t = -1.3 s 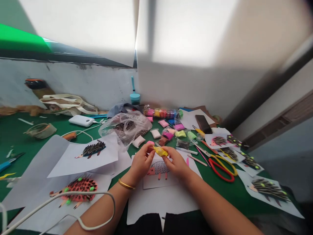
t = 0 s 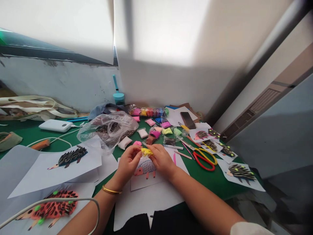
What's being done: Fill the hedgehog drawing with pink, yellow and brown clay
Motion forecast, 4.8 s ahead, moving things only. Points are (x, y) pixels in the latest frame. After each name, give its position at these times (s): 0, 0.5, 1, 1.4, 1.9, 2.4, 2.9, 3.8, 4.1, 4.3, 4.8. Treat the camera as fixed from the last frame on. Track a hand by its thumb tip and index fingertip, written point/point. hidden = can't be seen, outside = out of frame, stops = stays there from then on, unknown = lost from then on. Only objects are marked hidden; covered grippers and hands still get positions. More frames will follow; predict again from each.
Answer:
left hand: (142, 152)/(141, 151) (144, 154)/(143, 151) (143, 153)/(143, 150) (144, 153)/(144, 152) (145, 154)/(144, 155) (146, 155)/(142, 160) (146, 155)/(144, 154) (144, 156)/(145, 151) (142, 154)/(141, 147) (141, 154)/(141, 149) (142, 156)/(141, 152)
right hand: (149, 156)/(146, 146) (151, 154)/(147, 147) (148, 158)/(146, 147) (149, 154)/(146, 152) (150, 155)/(147, 156) (146, 158)/(147, 155) (148, 158)/(150, 162) (152, 156)/(147, 155) (149, 157)/(146, 147) (149, 155)/(147, 153) (153, 153)/(152, 148)

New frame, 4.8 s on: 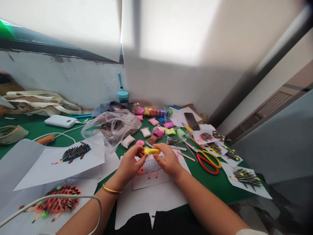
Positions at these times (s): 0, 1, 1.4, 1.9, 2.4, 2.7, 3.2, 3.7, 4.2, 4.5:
yellow clay packet: (152, 151) (151, 157) (153, 155) (152, 156) (154, 156) (162, 148) (164, 145) (163, 149) stops
yellow clay lump: hidden hidden hidden hidden hidden (140, 151) (135, 150) (138, 153) (146, 157) (136, 150)
left hand: (145, 155)/(144, 151) (150, 160)/(149, 155) (146, 158)/(148, 154) (149, 159)/(149, 159) (149, 158)/(151, 154) (142, 151)/(145, 149) (143, 151)/(139, 150) (145, 155)/(142, 151) (152, 159)/(153, 153) (140, 149)/(142, 148)
right hand: (156, 153)/(155, 147) (153, 156)/(156, 163) (152, 157)/(150, 157) (152, 156)/(153, 163) (152, 156)/(153, 161) (161, 147)/(160, 153) (166, 146)/(165, 142) (161, 151)/(157, 146) (153, 161)/(147, 161) (163, 150)/(159, 149)

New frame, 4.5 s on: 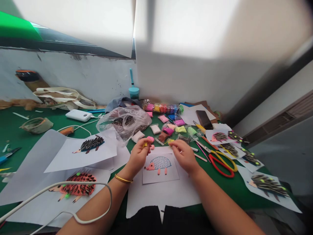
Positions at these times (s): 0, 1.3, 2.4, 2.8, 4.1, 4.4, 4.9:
yellow clay lump: (146, 145) hidden (141, 149) (145, 146) hidden hidden (162, 176)
hedgehog outline drawing card: (160, 167) (149, 160) stops
finished pink hedgehog card: (219, 137) (219, 137) (196, 154) (190, 163) (193, 164) stops
left hand: (150, 145)/(152, 143) (143, 147)/(142, 147) (147, 146)/(147, 149) (145, 146)/(150, 137) unknown
right hand: (173, 146)/(169, 146) (205, 152)/(203, 150) (193, 167)/(190, 168) (178, 176)/(175, 172) (146, 203)/(137, 173) (149, 197)/(138, 174) (154, 191)/(152, 160)

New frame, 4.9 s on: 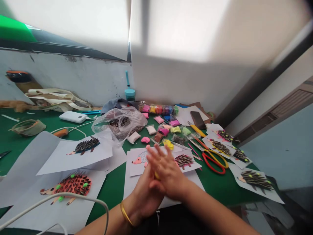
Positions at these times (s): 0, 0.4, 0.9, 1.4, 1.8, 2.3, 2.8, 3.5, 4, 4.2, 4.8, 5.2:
yellow clay lump: (157, 175) (161, 169) (162, 171) (162, 171) (160, 174) (161, 173) (160, 172) (158, 171) (159, 170) (155, 170) (156, 169) (155, 163)
finished pink hedgehog card: (184, 162) (184, 162) (184, 162) (184, 162) (184, 162) (184, 162) (184, 162) (183, 160) (207, 144) (214, 140) (211, 140) (211, 140)
left hand: (151, 155)/(163, 149) (164, 168)/(164, 157) (167, 172)/(167, 172) (167, 175)/(163, 167) (168, 176)/(168, 176) (166, 170)/(167, 172) (163, 166)/(164, 174) (160, 167)/(163, 167) (160, 166)/(163, 167) (161, 169)/(161, 169) (163, 169)/(162, 166) (156, 160)/(156, 151)
right hand: (149, 190)/(147, 160) (167, 175)/(163, 162) (168, 172)/(166, 171) (166, 172)/(164, 170) (169, 174)/(168, 177) (170, 173)/(166, 173) (175, 169)/(169, 156) (192, 149)/(193, 151) unknown

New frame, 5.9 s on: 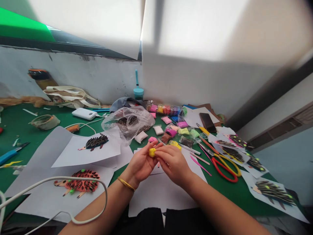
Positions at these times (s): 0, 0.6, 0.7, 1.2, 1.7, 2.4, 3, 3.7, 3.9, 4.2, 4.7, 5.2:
yellow clay lump: (153, 152) (159, 157) (162, 159) hidden hidden (174, 147) (174, 148) (168, 145) (170, 146) (165, 151) stops
hedgehog outline drawing card: (156, 166) (156, 166) (156, 166) (156, 166) (156, 166) (153, 160) (165, 169) stops
left hand: (152, 143)/(158, 142) (150, 142)/(164, 138) (157, 144)/(171, 142) (148, 142)/(162, 140) (155, 149)/(168, 143) (169, 180)/(172, 172) (190, 217)/(189, 190) (154, 149)/(151, 153) (155, 148)/(152, 152) (166, 156)/(167, 149) (166, 155)/(166, 153) (163, 154)/(165, 152)
right hand: (160, 157)/(154, 155) (144, 190)/(141, 152) (152, 171)/(149, 143) (149, 188)/(139, 162) (148, 187)/(142, 156) (177, 148)/(173, 143) (175, 147)/(174, 145) (169, 149)/(169, 142) (170, 147)/(171, 143) (167, 152)/(166, 149) (165, 159)/(162, 149) (166, 154)/(164, 151)

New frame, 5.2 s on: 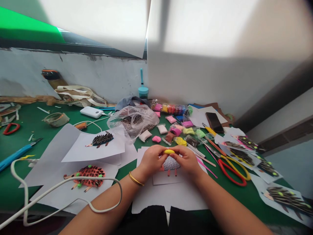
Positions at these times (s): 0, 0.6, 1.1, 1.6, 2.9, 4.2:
yellow clay lump: (169, 152) (169, 152) (169, 153) (164, 147) (170, 158) hidden
left hand: (167, 154)/(169, 152) (167, 149)/(166, 152) (171, 156)/(170, 152) (166, 149)/(162, 150) (168, 145)/(179, 148) (159, 138)/(170, 133)
right hand: (170, 154)/(168, 150) (168, 163)/(169, 142) (171, 155)/(167, 151) (183, 144)/(183, 143) (159, 163)/(159, 139) (148, 187)/(142, 153)

